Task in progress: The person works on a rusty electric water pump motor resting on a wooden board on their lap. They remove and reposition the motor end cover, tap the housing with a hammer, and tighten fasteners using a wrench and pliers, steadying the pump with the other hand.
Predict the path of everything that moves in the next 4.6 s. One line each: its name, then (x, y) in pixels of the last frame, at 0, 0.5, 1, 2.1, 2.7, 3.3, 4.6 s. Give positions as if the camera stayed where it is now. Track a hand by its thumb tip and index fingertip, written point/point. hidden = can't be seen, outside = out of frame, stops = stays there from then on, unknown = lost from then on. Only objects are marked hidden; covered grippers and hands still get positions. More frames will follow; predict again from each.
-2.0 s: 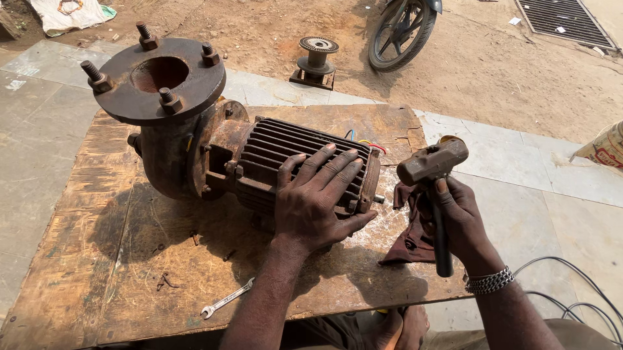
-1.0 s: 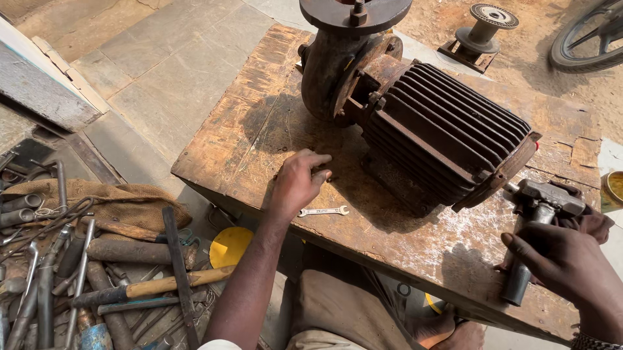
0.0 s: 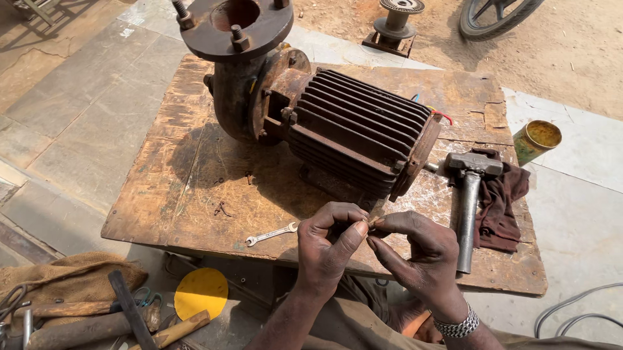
small rusty bolt: (372, 227) (394, 240) (403, 243) (451, 133) (433, 124) (432, 128) (444, 125)
left hand: (362, 228)/(363, 223) (388, 247)/(388, 236) (397, 252)/(396, 237) (353, 107)/(351, 97) (349, 92)/(344, 91) (349, 94)/(342, 93) (364, 102)/(358, 97)
right hand: (373, 242)/(377, 225) (401, 252)/(405, 241) (408, 255)/(414, 245) (451, 144)/(455, 134) (431, 134)/(434, 123) (432, 134)/(433, 127) (444, 128)/(448, 129)

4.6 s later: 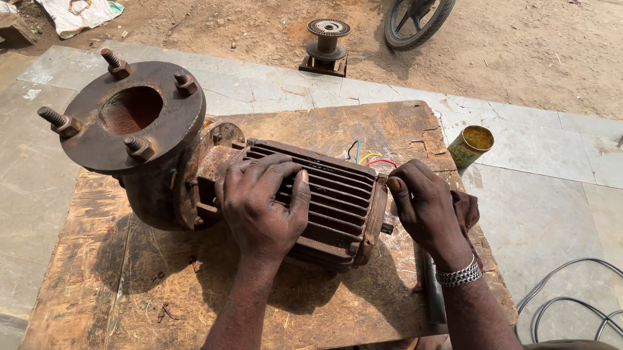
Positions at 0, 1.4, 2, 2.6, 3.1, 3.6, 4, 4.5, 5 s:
steel-handled hammer: (431, 272) (427, 223) (409, 238) (411, 233) (397, 245) (391, 272) (405, 260) (403, 248) (403, 260)
left hand: (301, 173)/(294, 167) (375, 250)/(345, 184) (374, 247)/(346, 191) (373, 245)/(343, 190) (371, 245)/(342, 190) stops
right hand: (388, 179)/(392, 178) (415, 234)/(433, 227) (419, 242)/(392, 235) (416, 236)/(388, 236) (403, 245)/(376, 246) (402, 270)/(376, 269) (401, 259)/(375, 262) (406, 245)/(382, 249) (406, 257)/(381, 257)

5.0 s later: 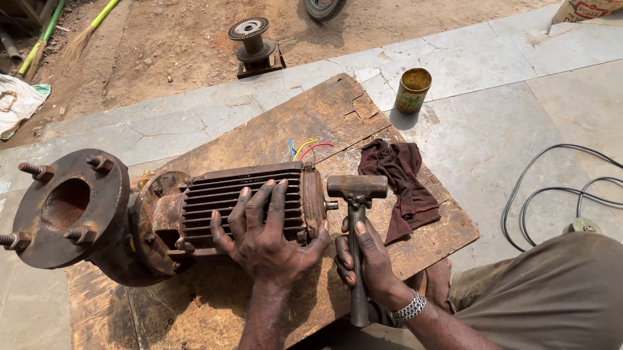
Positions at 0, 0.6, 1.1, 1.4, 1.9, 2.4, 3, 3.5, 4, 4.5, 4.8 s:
steel-handled hammer: (357, 224) (359, 233) (365, 251) (365, 228) (374, 167) (374, 177) stops
small rusty bolt: (195, 300) (195, 300) (195, 300) (195, 300) (195, 300) (245, 300) (325, 298) (351, 288) (356, 279) (355, 281) (354, 276)
left hand: (325, 221)/(281, 185) (322, 221)/(282, 186) (318, 221)/(285, 190) (321, 221)/(287, 189) (192, 329)/(176, 319) (209, 280)/(198, 279) (340, 281)/(317, 271) (342, 284)/(324, 283) (349, 271)/(335, 271) (352, 273)/(338, 274) (349, 274)/(337, 276)
right hand: (364, 219)/(346, 227) (364, 241)/(345, 247) (367, 249)/(348, 259) (362, 228)/(354, 233) (386, 176)/(394, 160) (414, 177)/(418, 164) (353, 284)/(339, 272) (363, 283)/(355, 271) (369, 268)/(360, 258) (370, 266)/(361, 255) (367, 270)/(359, 259)

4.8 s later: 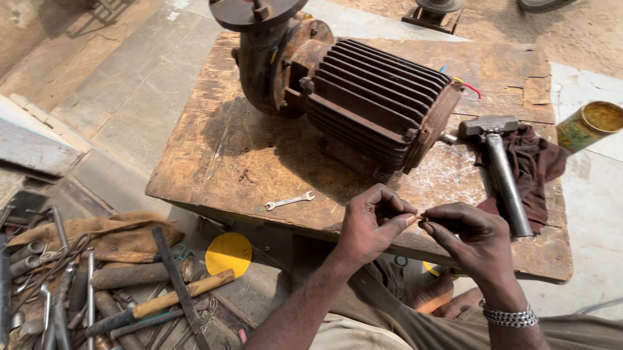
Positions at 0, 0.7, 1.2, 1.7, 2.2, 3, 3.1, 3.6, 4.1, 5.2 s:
small rusty bolt: (420, 217) (415, 178) stops
left hand: (411, 218)/(399, 210) (371, 198)/(360, 194) (373, 203)/(365, 200) (381, 206)/(375, 202) (386, 208)/(379, 203) (385, 210)/(379, 204) stops
right hand: (428, 228)/(427, 214) (419, 188)/(421, 179) (410, 183)/(411, 175) (421, 182)/(420, 174) (425, 178)/(424, 184) (420, 173)/(422, 188) (421, 175)/(420, 190) (413, 181)/(416, 182) (410, 180)/(412, 187) (414, 178)/(416, 183)

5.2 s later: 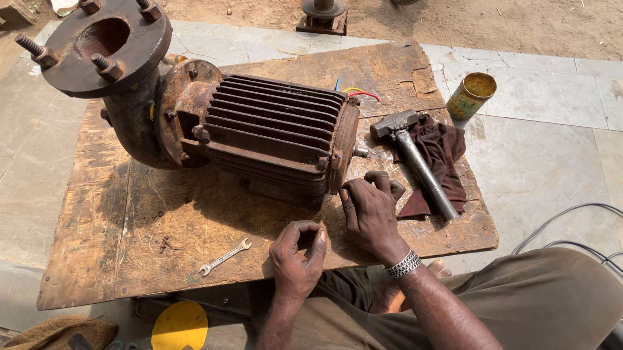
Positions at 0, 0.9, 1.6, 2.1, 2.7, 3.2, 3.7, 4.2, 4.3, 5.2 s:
small rusty bolt: (164, 243) (164, 243) (164, 243) (164, 243) (161, 230) (325, 242) (317, 237) (350, 183) (356, 167) (348, 160)
left hand: (323, 233)/(316, 229) (323, 233)/(317, 228) (310, 237)/(304, 234) (150, 242)/(139, 234) (164, 232)/(157, 226) (319, 240)/(314, 235) (313, 235)/(309, 239) (302, 230)/(301, 223) (307, 233)/(304, 225) (314, 237)/(309, 230)
right hand: (343, 191)/(347, 194) (352, 190)/(351, 200) (346, 189)/(353, 190) (342, 191)/(355, 197) (341, 200)/(347, 201) (322, 252)/(314, 226) (328, 243)/(325, 233) (356, 197)/(356, 188) (364, 181)/(368, 171) (348, 171)/(351, 158)

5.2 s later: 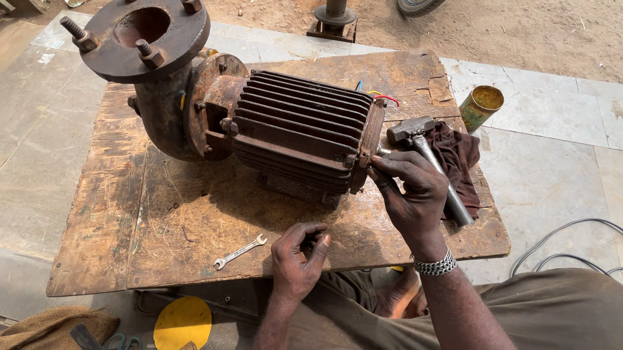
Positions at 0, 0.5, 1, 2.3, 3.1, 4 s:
small rusty bolt: (372, 159) (370, 164) (372, 162) (372, 164) (371, 158) (380, 148)
small open-ended wrench: (240, 251) (240, 251) (240, 251) (240, 251) (256, 243) (248, 244)
left hand: (329, 236)/(323, 229) (329, 236)/(324, 230) (329, 237)/(327, 230) (330, 238)/(326, 231) (279, 240)/(272, 231) (255, 246)/(248, 240)
right hand: (370, 171)/(375, 158) (369, 162)/(380, 163) (372, 161)/(382, 167) (374, 155)/(379, 172) (371, 159)/(377, 170) (378, 152)/(385, 165)

